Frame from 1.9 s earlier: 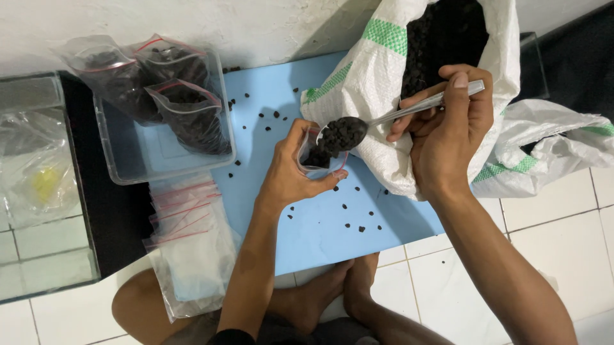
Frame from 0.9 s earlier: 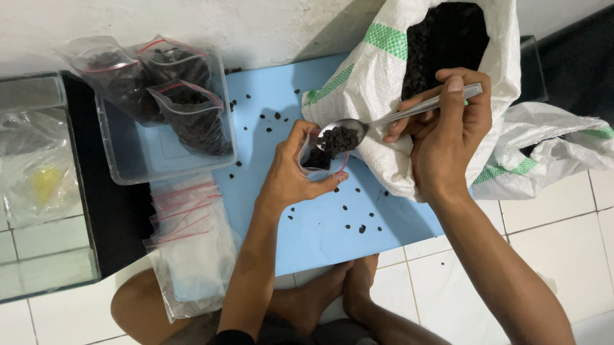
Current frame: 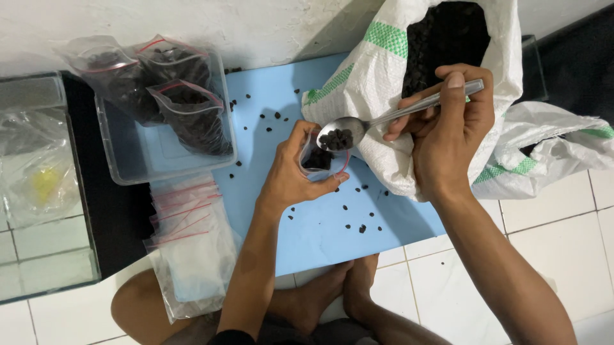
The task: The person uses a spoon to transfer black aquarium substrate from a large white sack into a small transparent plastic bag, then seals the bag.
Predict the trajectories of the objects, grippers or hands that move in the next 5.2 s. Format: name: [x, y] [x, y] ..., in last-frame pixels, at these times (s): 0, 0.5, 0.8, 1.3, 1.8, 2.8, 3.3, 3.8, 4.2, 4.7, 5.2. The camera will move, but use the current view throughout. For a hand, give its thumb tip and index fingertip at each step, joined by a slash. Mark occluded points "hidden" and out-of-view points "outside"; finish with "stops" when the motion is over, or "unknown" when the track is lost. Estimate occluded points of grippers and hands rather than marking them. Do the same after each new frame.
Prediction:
metal spoon: [395, 115] [391, 114] [392, 114] [474, 85] [488, 81] [481, 96] [489, 94] [508, 79] [511, 74] [431, 104] [396, 115]
right hand: [459, 75]/[441, 74] [450, 71]/[436, 68] [445, 69]/[432, 71] [589, 60]/[527, 75] [545, 52]/[522, 59] [534, 49]/[514, 63] [555, 55]/[544, 55] [588, 56]/[576, 49] [602, 57]/[589, 44] [504, 60]/[488, 61] [456, 74]/[444, 77]

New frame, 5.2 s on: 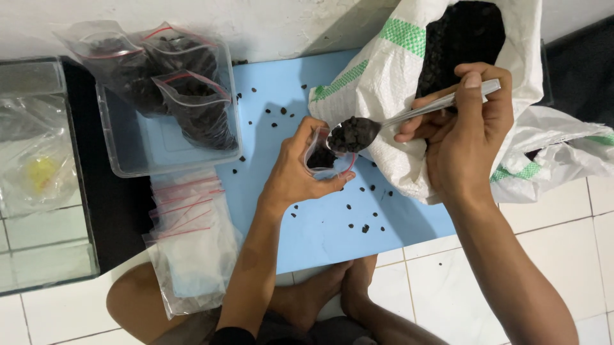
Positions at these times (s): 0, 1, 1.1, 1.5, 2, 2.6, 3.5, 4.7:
metal spoon: [410, 114] [404, 118] [401, 119] [402, 118] [400, 117] [405, 114] [485, 91] [492, 101]
right hand: [475, 74]/[461, 76] [459, 76]/[447, 75] [458, 77]/[446, 77] [459, 76]/[446, 75] [456, 75]/[444, 76] [465, 73]/[449, 74] [583, 57]/[558, 54] [550, 59]/[531, 74]

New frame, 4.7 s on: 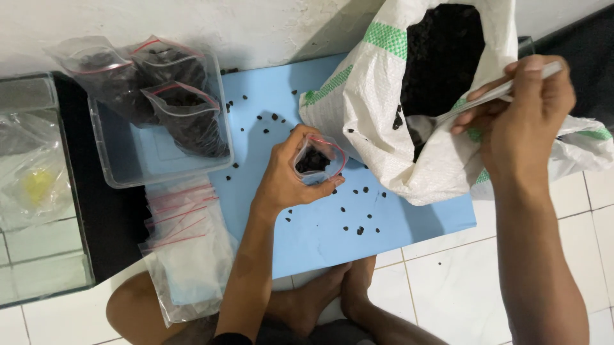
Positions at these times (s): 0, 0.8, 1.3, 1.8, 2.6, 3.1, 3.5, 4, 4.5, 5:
metal spoon: [478, 102] [495, 93] [403, 117] [392, 121] [392, 120] [393, 119] [414, 113] [481, 61] [484, 89] [486, 91]
right hand: [532, 59]/[515, 74] [573, 58]/[562, 56] [464, 75]/[451, 76] [446, 82]/[433, 83] [443, 83]/[432, 85] [443, 82]/[433, 85] [477, 79]/[462, 77] [529, 53]/[511, 55] [539, 57]/[510, 79] [546, 51]/[533, 55]

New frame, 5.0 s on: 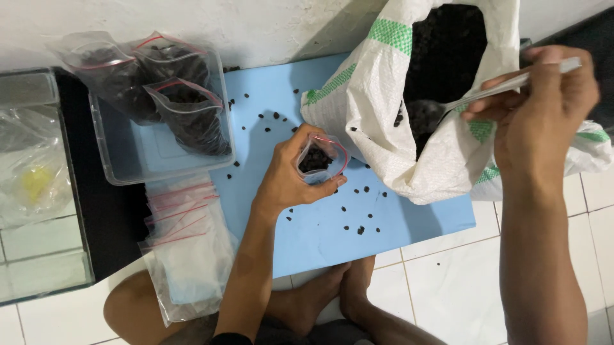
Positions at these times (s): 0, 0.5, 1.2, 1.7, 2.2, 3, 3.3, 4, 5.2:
metal spoon: [487, 92] [506, 84] [506, 82] [425, 110] [403, 118] [401, 119] stops
right hand: [547, 52]/[534, 56] [596, 59]/[580, 44] [588, 54]/[569, 51] [489, 69]/[480, 72] [460, 80]/[453, 77] [454, 82]/[448, 82] [452, 81]/[447, 82] [453, 83]/[446, 83] [449, 83]/[441, 82]

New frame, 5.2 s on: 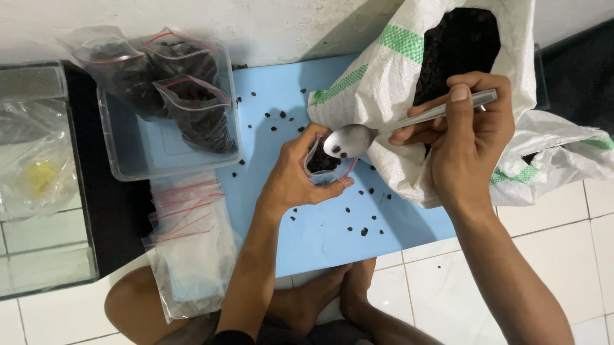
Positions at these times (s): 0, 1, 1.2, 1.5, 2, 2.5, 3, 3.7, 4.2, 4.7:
metal spoon: [408, 121] [498, 90] [494, 106] [488, 111] [526, 88] [494, 97] [425, 110] [407, 117] [405, 118] [407, 123]
right hand: [464, 86]/[455, 86] [556, 68]/[542, 73] [548, 67]/[526, 79] [539, 64]/[525, 72] [613, 63]/[596, 54] [567, 62]/[558, 55] [489, 66]/[480, 66] [464, 75]/[447, 77] [460, 80]/[439, 80] [460, 89]/[440, 87]

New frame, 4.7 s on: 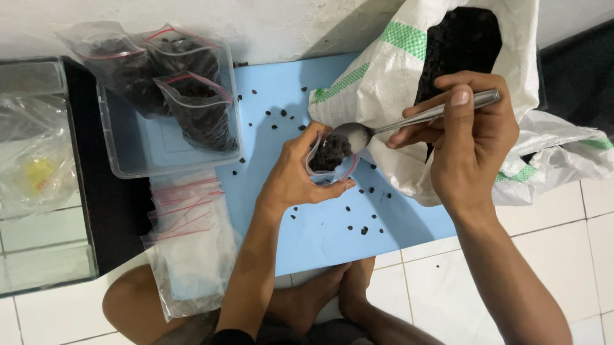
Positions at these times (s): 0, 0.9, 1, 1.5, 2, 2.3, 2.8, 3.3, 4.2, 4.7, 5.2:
metal spoon: [410, 121] [425, 113] [470, 97] [508, 64] [491, 92] [493, 90] [488, 101] [522, 92] [466, 106] [411, 120] [406, 122]
right hand: [463, 87]/[442, 85] [484, 75]/[466, 73] [552, 58]/[532, 58] [568, 53]/[553, 50] [538, 64]/[518, 80] [541, 55]/[520, 72] [530, 54]/[508, 71] [596, 58]/[583, 57] [540, 62]/[529, 61] [471, 78]/[460, 78] [462, 81]/[449, 83]

